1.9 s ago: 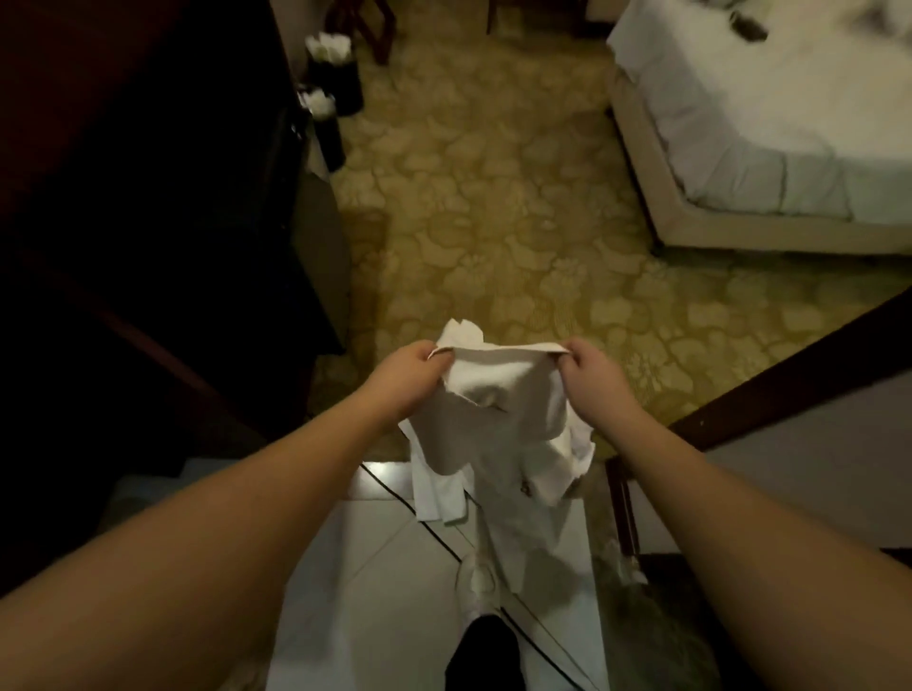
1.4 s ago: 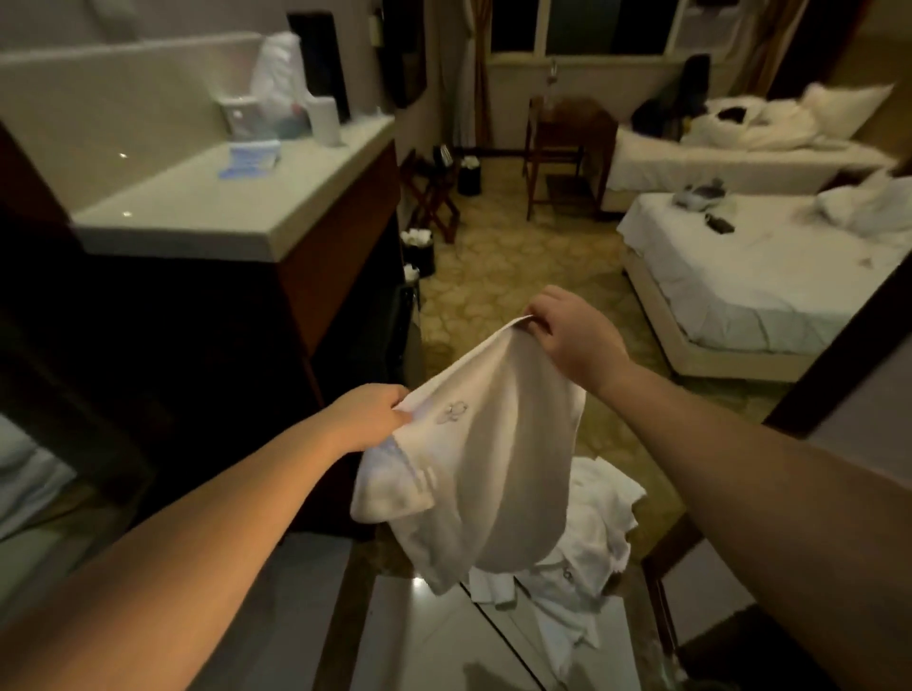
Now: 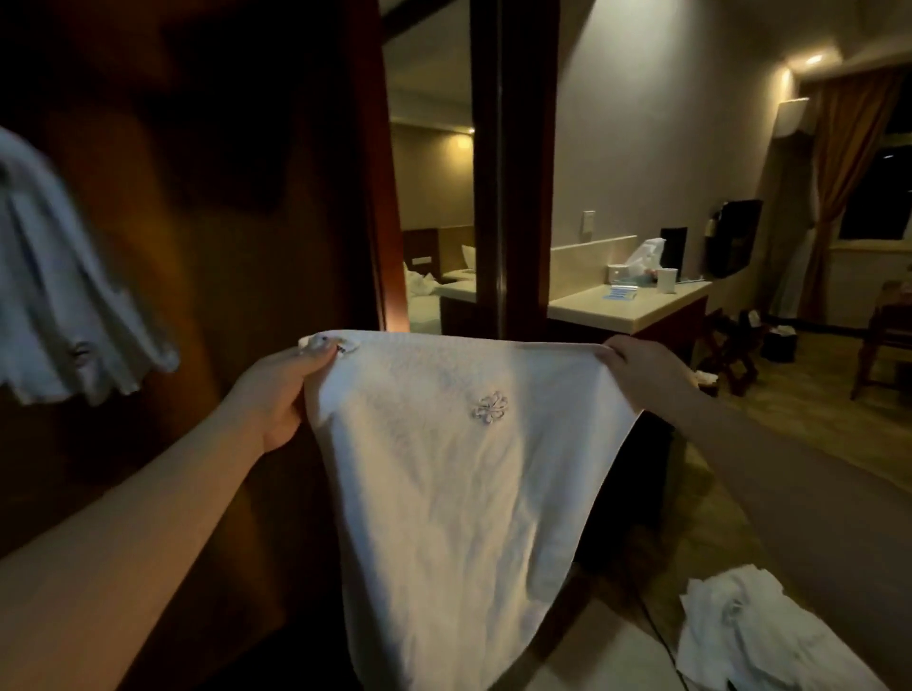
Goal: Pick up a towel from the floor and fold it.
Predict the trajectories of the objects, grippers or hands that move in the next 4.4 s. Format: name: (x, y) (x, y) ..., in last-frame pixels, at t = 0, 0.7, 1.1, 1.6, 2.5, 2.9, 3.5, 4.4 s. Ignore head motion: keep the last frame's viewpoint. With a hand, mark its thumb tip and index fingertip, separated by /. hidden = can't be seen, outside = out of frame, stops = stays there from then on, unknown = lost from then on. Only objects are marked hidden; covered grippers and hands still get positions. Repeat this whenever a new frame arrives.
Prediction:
white towel with blue flower logo: (463, 492) outside outside outside outside outside outside outside
left hand: (338, 350)/(344, 351) outside outside outside outside outside outside outside
right hand: (600, 343)/(598, 357) (54, 478)/outside outside outside (3, 518)/(82, 473) (16, 426)/(1, 401) outside/(52, 458) outside

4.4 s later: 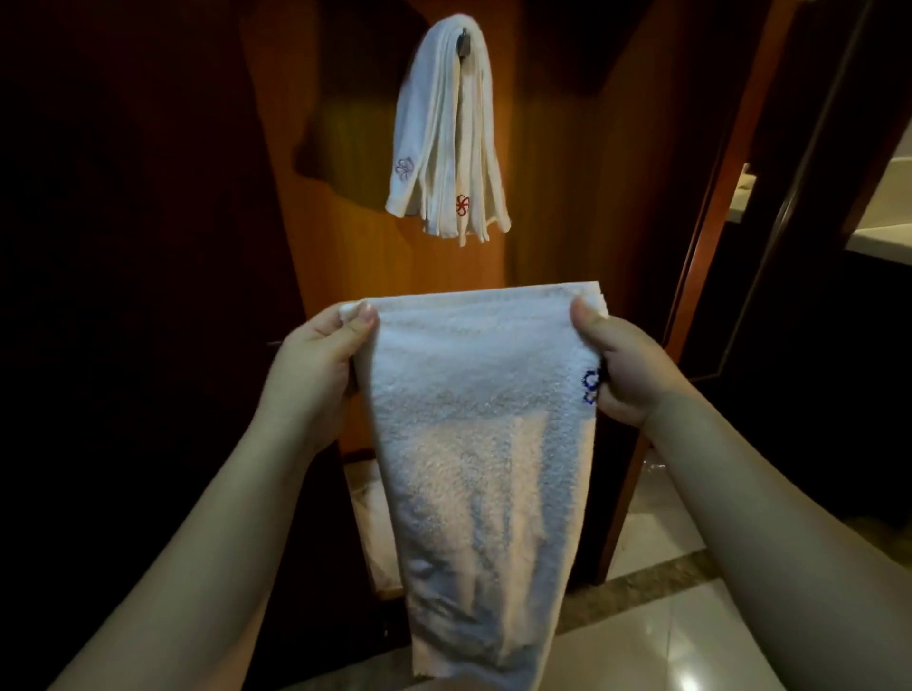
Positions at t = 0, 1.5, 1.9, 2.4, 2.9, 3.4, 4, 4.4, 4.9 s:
white towel with blue flower logo: (482, 470) (483, 513) (512, 497) (483, 497) (464, 449) (483, 445) (491, 428) (480, 427) (473, 415)
left hand: (374, 306)/(396, 311) (420, 407)/(470, 426) (492, 417)/(498, 395) (478, 353)/(481, 354) (467, 315)/(470, 312) (477, 281)/(481, 278) (495, 267)/(493, 266) (473, 256)/(475, 257) (451, 234)/(459, 236)
right hand: (567, 301)/(530, 317) (521, 375)/(487, 400) (496, 281)/(456, 315) (550, 437)/(500, 440) (472, 474)/(478, 472) (518, 451)/(531, 430) (512, 444)/(528, 413) (501, 440)/(514, 416) (495, 430)/(492, 430)

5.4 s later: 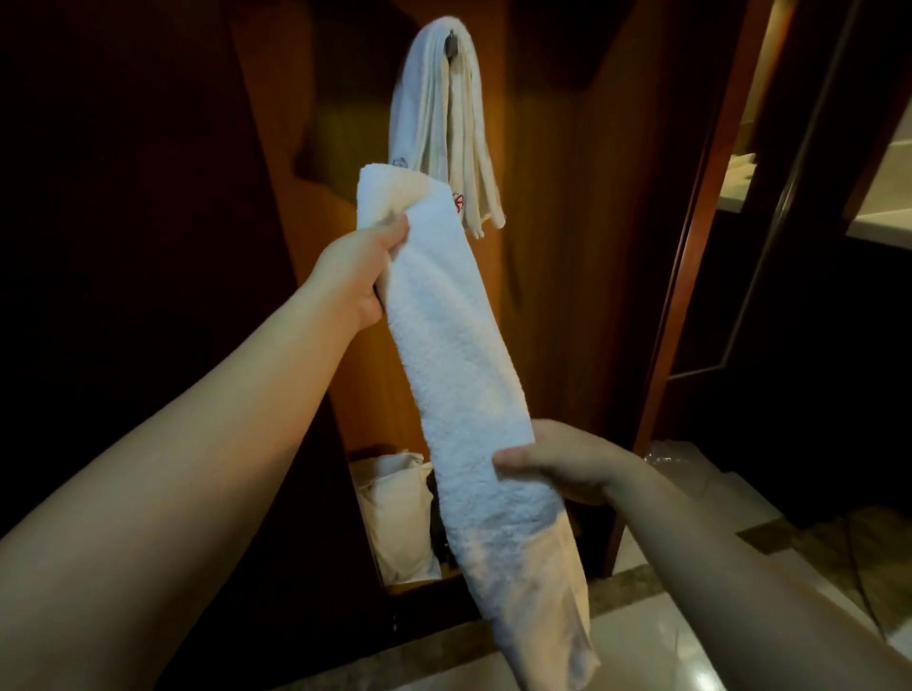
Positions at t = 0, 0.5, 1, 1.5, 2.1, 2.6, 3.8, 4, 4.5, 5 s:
white towel with blue flower logo: (475, 420) (480, 463) (503, 388) (530, 356) (486, 217) (456, 117) (446, 4) outside (427, 27) (402, 45)
left hand: (413, 217)/(416, 236) (412, 300)/(438, 326) (491, 409)/(504, 400) (496, 497)/(500, 472) (449, 296)/(496, 311) (424, 187)/(474, 227) outside/(403, 10) outside/(385, 9) outside/(390, 23) (375, 10)/(387, 46)
right hand: (479, 465)/(468, 445) (513, 425)/(471, 411) (537, 273)/(504, 283) (582, 173)/(539, 196) (456, 134)/(461, 185) (466, 31)/(462, 90) outside outside outside/(464, 9) (467, 16)/(450, 31)

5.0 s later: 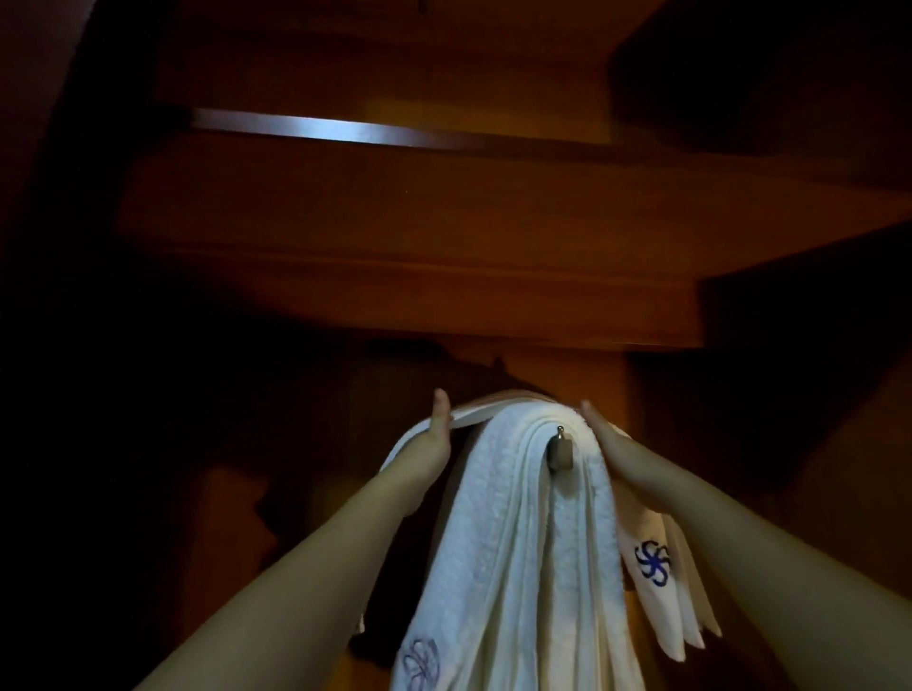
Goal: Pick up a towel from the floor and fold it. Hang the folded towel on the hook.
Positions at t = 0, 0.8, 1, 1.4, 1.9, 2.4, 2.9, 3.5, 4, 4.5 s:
white towel with blue flower logo: (477, 410) (436, 478) (423, 526) (428, 541) (428, 541) hidden hidden hidden hidden hidden
left hand: (436, 382)/(454, 413) (390, 536)/(423, 577) (376, 628)/(416, 673) outside unknown
right hand: (581, 395)/(551, 408) (614, 525)/(594, 549) (636, 621)/(625, 662) outside unknown

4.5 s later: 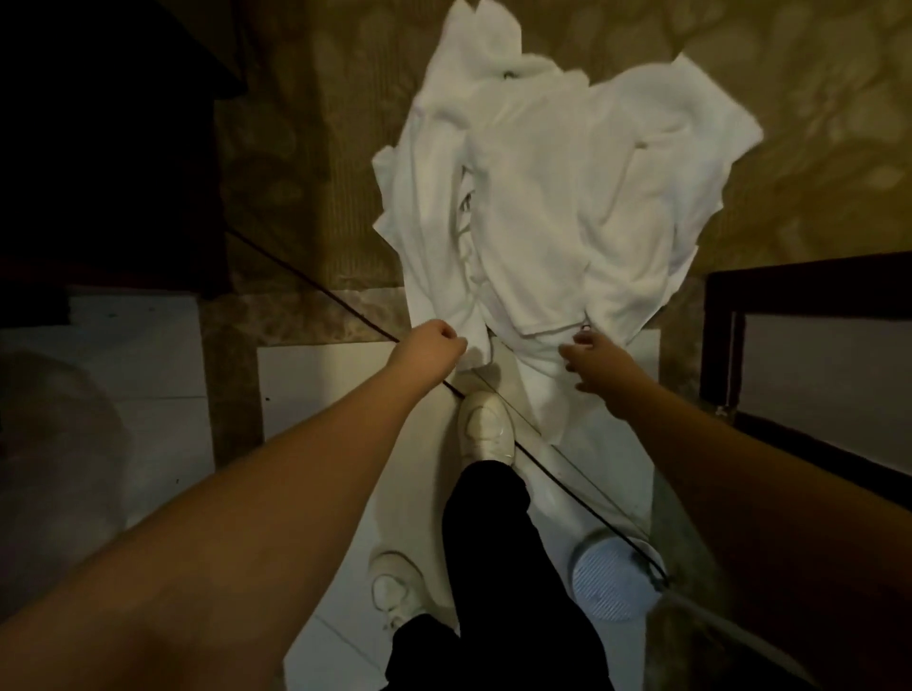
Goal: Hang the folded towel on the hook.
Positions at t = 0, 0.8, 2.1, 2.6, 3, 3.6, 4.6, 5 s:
left hand: (463, 338)/(456, 345) (510, 300)/(510, 295) unknown
right hand: (556, 348)/(570, 342) (589, 335)/(576, 312) unknown

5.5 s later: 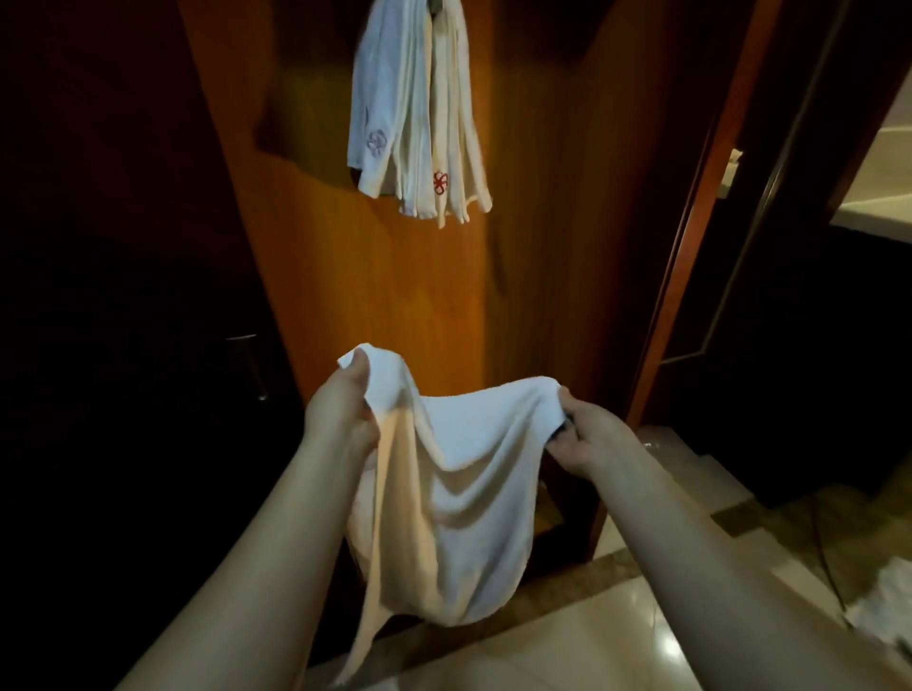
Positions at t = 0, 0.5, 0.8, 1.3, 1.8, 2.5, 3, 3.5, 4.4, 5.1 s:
white towel with dark red logo: (456, 499) (499, 505) (514, 525) (485, 516) (509, 498) (520, 444) (493, 434) (494, 442) (487, 463) (495, 515)
left hand: (369, 350)/(381, 362) (466, 364)/(489, 362) (496, 368)/(526, 371) (466, 379)/(511, 389) (478, 402)/(471, 388) (437, 349)/(435, 343) (406, 291)/(407, 288) (408, 255)/(400, 270) (408, 279)/(397, 287) (422, 359)/(425, 377)
right hand: (550, 390)/(532, 403) (505, 353)/(496, 347) (510, 356)/(494, 340) (501, 387)/(499, 339) (539, 327)/(522, 312) (638, 307)/(614, 300) (600, 288)/(576, 281) (615, 266)/(600, 256) (583, 327)/(547, 331) (534, 361)/(517, 374)

